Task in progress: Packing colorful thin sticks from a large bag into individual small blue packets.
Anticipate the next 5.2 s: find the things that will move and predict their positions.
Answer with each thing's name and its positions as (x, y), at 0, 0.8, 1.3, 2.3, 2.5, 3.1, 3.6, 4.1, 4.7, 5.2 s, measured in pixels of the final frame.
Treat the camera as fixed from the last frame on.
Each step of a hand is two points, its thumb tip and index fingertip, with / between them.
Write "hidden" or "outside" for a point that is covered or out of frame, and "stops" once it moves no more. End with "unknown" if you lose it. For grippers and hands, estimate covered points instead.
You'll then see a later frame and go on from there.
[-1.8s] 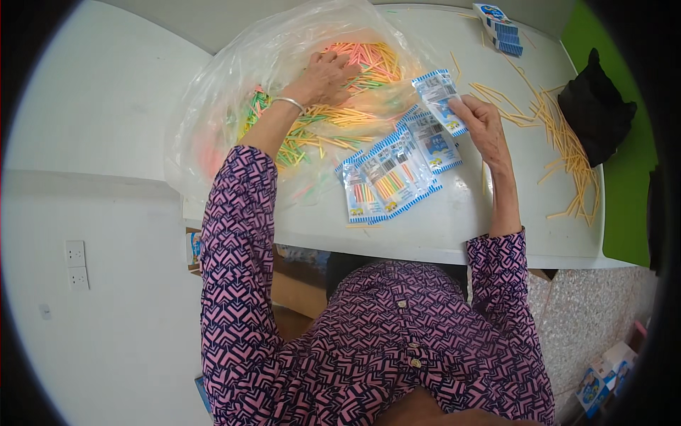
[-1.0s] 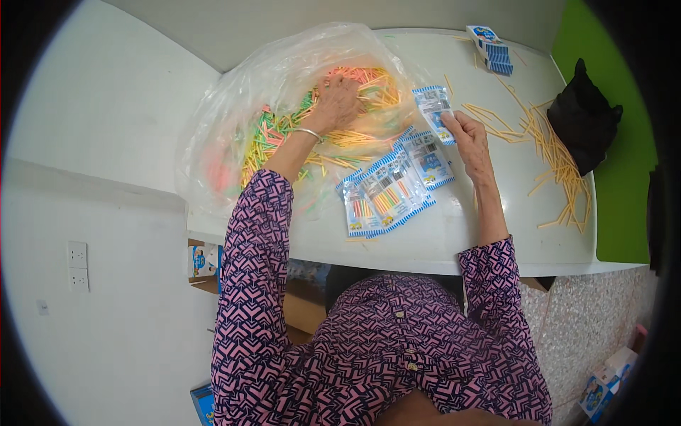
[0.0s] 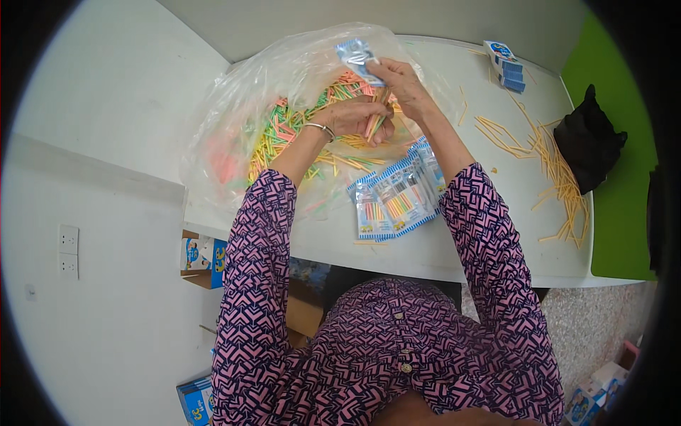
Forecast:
small blue packet: (360, 62) (405, 115) (406, 129) (393, 117) (394, 116) (402, 122) (410, 122) (409, 130) (404, 152) (436, 143)
bunch of colorful sticks: (378, 113) (348, 76) (378, 84) (381, 101) (382, 95) (405, 128) (413, 126) (411, 136) (409, 159) (439, 150)
left hand: (391, 112)/(390, 123) (352, 59)/(364, 67) (393, 76)/(407, 90) (328, 58)/(330, 57) (364, 67)/(375, 75) (405, 105)/(406, 84) (408, 116)/(403, 89) (397, 102)/(402, 98) (390, 133)/(387, 131) (372, 120)/(372, 116)
right hand: (367, 66)/(364, 74) (413, 120)/(409, 128) (413, 132)/(407, 139) (403, 116)/(396, 123) (403, 115)/(395, 121) (405, 130)/(396, 128) (410, 134)/(402, 135) (409, 147)/(406, 148) (406, 166)/(408, 169) (437, 155)/(431, 155)

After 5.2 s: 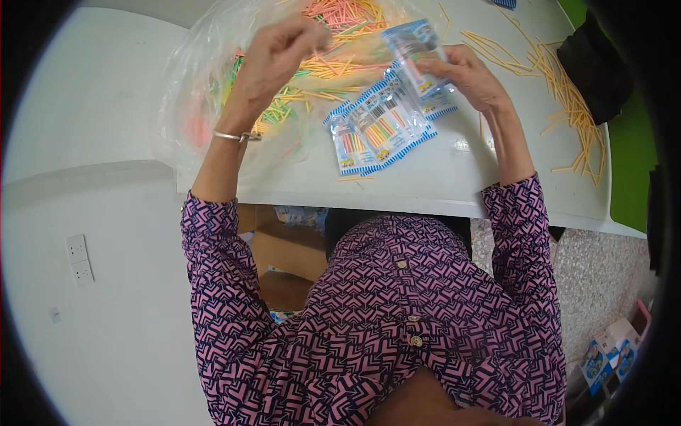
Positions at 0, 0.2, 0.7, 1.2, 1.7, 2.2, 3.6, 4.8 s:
small blue packet: (417, 59) (435, 63) (407, 128) (391, 123) (390, 126) (387, 124) (372, 131) (372, 131)
bunch of colorful sticks: (421, 66) (437, 69) (412, 134) hidden hidden hidden (372, 135) (372, 135)
small blue packet with yellow sticks: (381, 128) (381, 128) (363, 103) (367, 87) (373, 94) (378, 86) (427, 86) (427, 86)
single pink stick: hidden hidden (350, 98) (356, 64) (351, 81) hidden hidden hidden
small blue packet: (437, 102) (437, 102) (437, 102) (437, 102) (437, 102) (437, 102) (440, 72) (426, 65)
left hand: (323, 39)/(327, 36) (354, 112)/(355, 114) (335, 83)/(341, 87) (322, 50)/(333, 53) (337, 66)/(336, 60) (366, 88)/(362, 84) (377, 93)/(370, 65) (328, 24)/(337, 8)
right hand: (419, 71)/(413, 73) (435, 73)/(426, 74) (416, 143)/(396, 120) (399, 133)/(386, 124) (404, 130)/(392, 122) (404, 129)/(390, 121) (444, 71)/(452, 68) (440, 66)/(438, 77)

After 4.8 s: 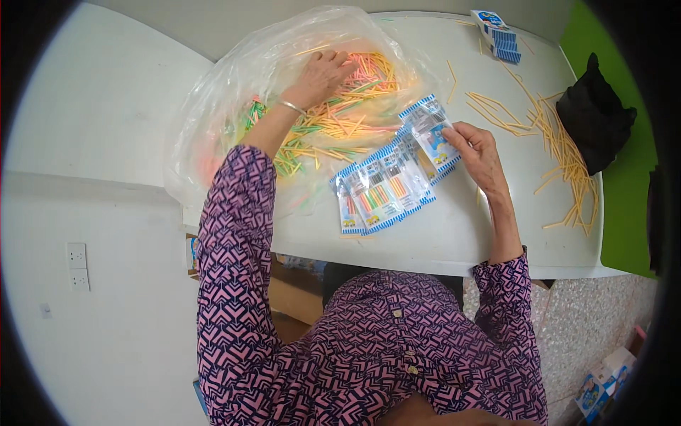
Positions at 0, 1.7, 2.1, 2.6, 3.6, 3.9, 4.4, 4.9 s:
small blue packet: (432, 132) (385, 72) (394, 73) (404, 123) (411, 129) (430, 116) (424, 116) (412, 122)
bunch of pink sticks: (352, 66) (349, 76) (329, 62) (348, 70) (412, 131) (429, 118) (424, 120) (412, 126)
few green and pink sticks: hidden hidden hidden hidden hidden hidden (330, 76) (373, 54)
left hand: (345, 78)/(355, 63) (362, 72)/(372, 74) (336, 54)/(347, 61) (353, 46)/(376, 61) (378, 81)/(392, 84) (336, 86)/(327, 86) (330, 87)/(325, 88) (371, 45)/(370, 40)
right hand: (445, 133)/(442, 142) (389, 76)/(378, 73) (409, 72)/(402, 74) (415, 120)/(408, 129) (423, 131)/(412, 136) (443, 117)/(429, 122) (439, 119)/(427, 120) (426, 124)/(419, 128)

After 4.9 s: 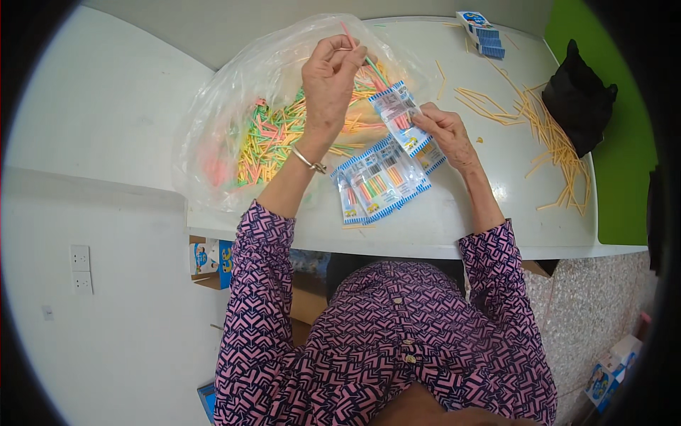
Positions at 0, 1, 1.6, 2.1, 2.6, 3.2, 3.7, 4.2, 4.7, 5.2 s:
small blue packet with yellow sticks: (429, 157) (429, 157) (429, 157) (429, 157) (429, 157) (429, 157) (429, 157) (429, 157) (429, 157) (422, 123)
small blue packet: (403, 118) (398, 126) (399, 121) (397, 116) (390, 133) (430, 126) (414, 132) (400, 148) (391, 174) (379, 160)
bunch of pink sticks: (403, 121) (398, 132) (399, 128) (400, 127) (388, 143) (429, 135) (413, 137) (399, 155) (390, 176) (379, 159)
few green and pink sticks: (364, 58) (388, 101) hidden hidden hidden hidden hidden hidden hidden hidden
single thin stick: hidden hidden hidden hidden hidden hidden (333, 94) (384, 115) hidden hidden
left hand: (362, 49)/(361, 45) (360, 96)/(374, 84) (379, 107)/(390, 86) (395, 112)/(391, 77) (395, 126)/(392, 101) (330, 114)/(330, 108) (329, 102)/(331, 94) (376, 96)/(371, 73) (380, 158)/(382, 144) (371, 159)/(355, 133)
right hand: (416, 118)/(410, 123) (413, 131)/(407, 126) (414, 125)/(404, 124) (407, 127)/(398, 120) (392, 139)/(387, 143) (433, 134)/(426, 140) (423, 137)/(412, 145) (406, 154)/(402, 165) (401, 175)/(394, 177) (420, 124)/(434, 111)

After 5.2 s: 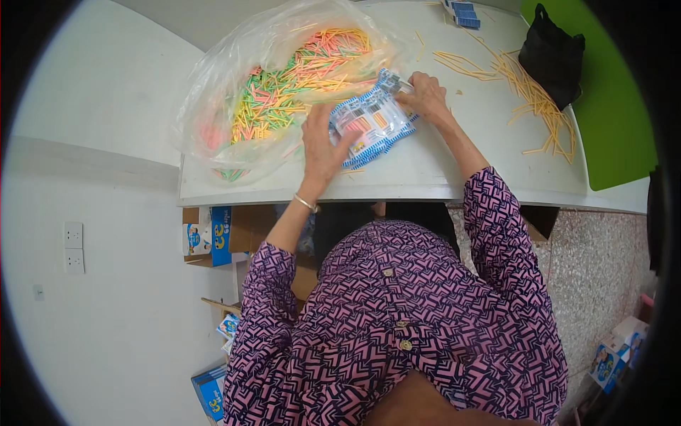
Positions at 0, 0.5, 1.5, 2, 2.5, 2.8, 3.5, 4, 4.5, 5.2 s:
small blue packet with yellow sticks: (398, 92) (407, 82) (372, 123) (369, 125) (372, 118) hidden hidden hidden hidden hidden
stack of filled blue packets: (372, 126) (372, 126) (360, 130) (362, 129) (367, 121) (414, 128) (388, 135) (389, 135) (394, 144) (393, 149)
small blue packet: hidden hidden hidden hidden hidden hidden hidden (391, 110) (345, 99) (317, 103)
left hand: (351, 128)/(333, 104) (358, 137)/(326, 114) (364, 137)/(331, 120) (371, 137)/(343, 115) (378, 129)/(369, 107) (423, 162)/(395, 118) (349, 129)/(358, 110) (364, 110)/(377, 110) (330, 104)/(338, 99) (375, 123)/(381, 120)
right hand: (398, 97)/(412, 84) (414, 83)/(415, 83) (380, 133)/(396, 116) (377, 126)/(389, 110) (393, 127)/(398, 98) (434, 152)/(431, 128) (412, 166)/(410, 134) (404, 166)/(403, 133) (403, 169)/(401, 141) (405, 174)/(402, 145)

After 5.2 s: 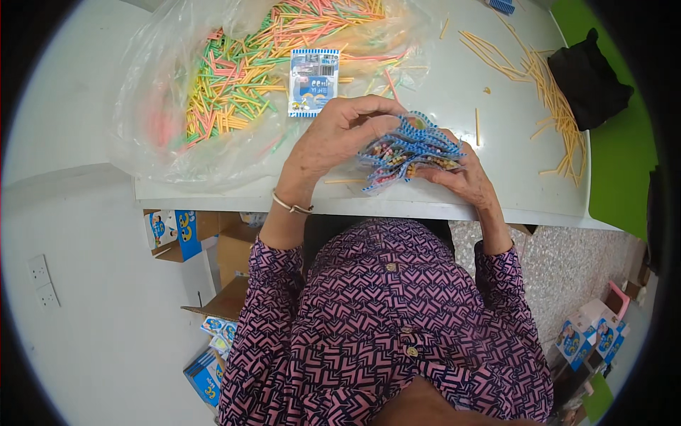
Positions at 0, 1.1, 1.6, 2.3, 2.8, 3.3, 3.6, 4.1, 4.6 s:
stack of filled blue packets: (412, 151) (428, 79) (434, 79) stops
small blue packet: (314, 82) hidden (328, 104) (349, 128) (351, 149) (337, 149) (335, 145) (372, 58) (358, 23)
bunch of colorful sticks: hidden hidden hidden hidden hidden hidden (302, 7) (280, 17) (308, 33)
left hand: (396, 120)/(400, 113) (316, 72)/(301, 62) (310, 86)/(310, 84) (333, 114)/(326, 85) (330, 118)/(329, 110) (304, 28)/(304, 14) (310, 28)/(310, 16) (273, 1)/(295, 6) (335, 26)/(334, 24)
right hand: (419, 178)/(417, 140) (442, 75)/(463, 39) (362, 115)/(375, 73) (358, 117)/(364, 116) (355, 134)/(367, 140) (348, 146)/(362, 148) (347, 143)/(361, 146) (370, 64)/(360, 83) (357, 26)/(342, 23)

